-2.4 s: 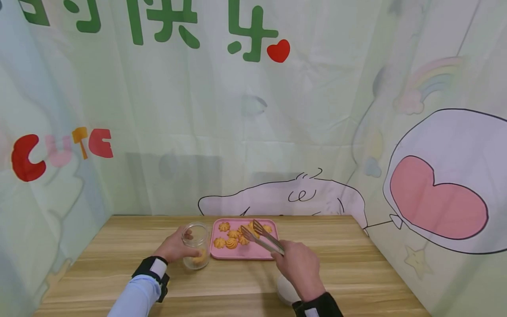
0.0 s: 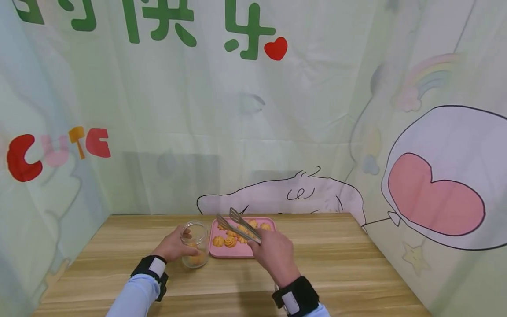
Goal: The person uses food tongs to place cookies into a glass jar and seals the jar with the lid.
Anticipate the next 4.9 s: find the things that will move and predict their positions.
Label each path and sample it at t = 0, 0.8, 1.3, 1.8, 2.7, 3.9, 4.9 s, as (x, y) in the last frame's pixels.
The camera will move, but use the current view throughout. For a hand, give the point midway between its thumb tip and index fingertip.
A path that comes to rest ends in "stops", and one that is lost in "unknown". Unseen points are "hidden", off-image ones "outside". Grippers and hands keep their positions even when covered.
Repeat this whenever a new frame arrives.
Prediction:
metal food tongs: (244, 230) (244, 246) (244, 248) (244, 249) (244, 248) (246, 236) (224, 225)
golden swirl cookie: (230, 241) (230, 241) (232, 240) (232, 240) (232, 240) (230, 226) (202, 213)
right hand: (257, 238) (258, 256) (259, 259) (259, 260) (259, 259) (259, 244) (238, 234)

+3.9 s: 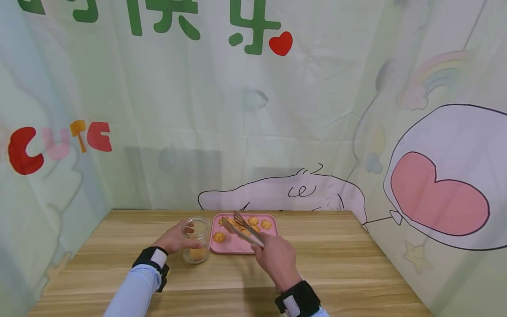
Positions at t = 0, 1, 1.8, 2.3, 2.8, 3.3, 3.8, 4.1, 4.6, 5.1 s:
metal food tongs: (248, 233) (226, 222) (230, 221) (242, 221) (252, 228) (257, 237) (256, 241) stops
golden swirl cookie: (232, 223) (204, 209) hidden hidden hidden hidden hidden hidden hidden hidden
right hand: (261, 241) (240, 231) (244, 231) (255, 231) (264, 236) (269, 248) (270, 254) (269, 257) stops

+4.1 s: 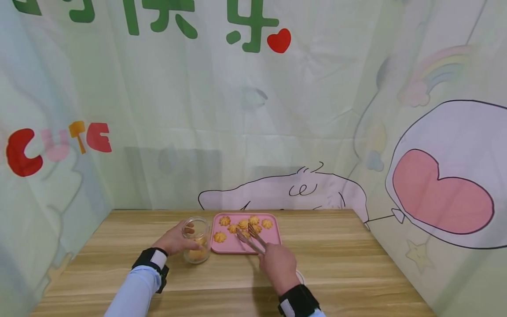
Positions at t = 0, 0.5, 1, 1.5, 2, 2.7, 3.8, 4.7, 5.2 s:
metal food tongs: (255, 241) (254, 243) (255, 243) (256, 241) (258, 237) (252, 225) (222, 225) (232, 223) (237, 229)
golden swirl cookie: (246, 234) (245, 236) (245, 236) (245, 233) (244, 225) (235, 211) (203, 212) hidden hidden
right hand: (270, 256) (269, 259) (269, 259) (271, 253) (270, 247) (265, 235) (238, 234) (245, 233) (251, 238)

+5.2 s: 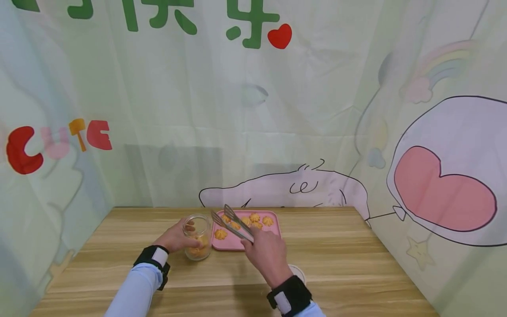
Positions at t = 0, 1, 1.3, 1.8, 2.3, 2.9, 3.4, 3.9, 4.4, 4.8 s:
metal food tongs: (238, 226) (234, 238) (235, 240) (237, 243) (239, 245) (248, 237) (249, 231) (244, 223) (235, 221) (225, 222)
golden swirl cookie: (221, 233) (221, 233) (225, 234) (227, 236) (229, 237) (236, 227) (235, 220) (226, 210) (217, 208) (207, 210)
right hand: (252, 236) (250, 250) (252, 254) (254, 257) (255, 259) (262, 248) (262, 241) (258, 234) (249, 232) (240, 234)

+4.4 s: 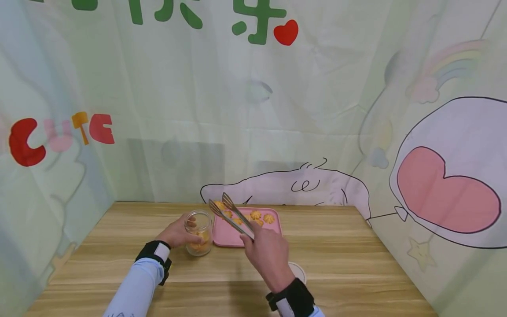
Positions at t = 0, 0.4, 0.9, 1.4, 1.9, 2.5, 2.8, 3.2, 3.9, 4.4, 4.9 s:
metal food tongs: (237, 218) (227, 219) (221, 223) (234, 217) (247, 219) (264, 220) (268, 225) (268, 229) (267, 233) stops
golden swirl cookie: (219, 205) (209, 207) (202, 210) hidden hidden hidden hidden hidden hidden hidden hidden
right hand: (251, 229) (243, 231) (238, 233) (248, 229) (260, 229) (277, 234) (280, 239) (281, 244) (279, 249) (281, 250) (282, 246)

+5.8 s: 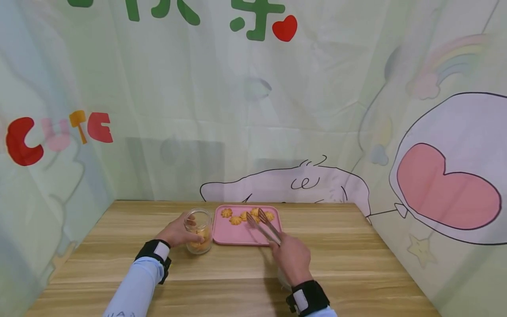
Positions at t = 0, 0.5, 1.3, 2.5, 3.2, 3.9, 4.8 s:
metal food tongs: (269, 229) (264, 225) (247, 217) (219, 225) (234, 217) (258, 215) (277, 220)
golden swirl cookie: (256, 217) (251, 212) (229, 204) (199, 213) hidden hidden hidden
right hand: (281, 239) (276, 235) (261, 227) (235, 235) (249, 228) (272, 227) (291, 231)

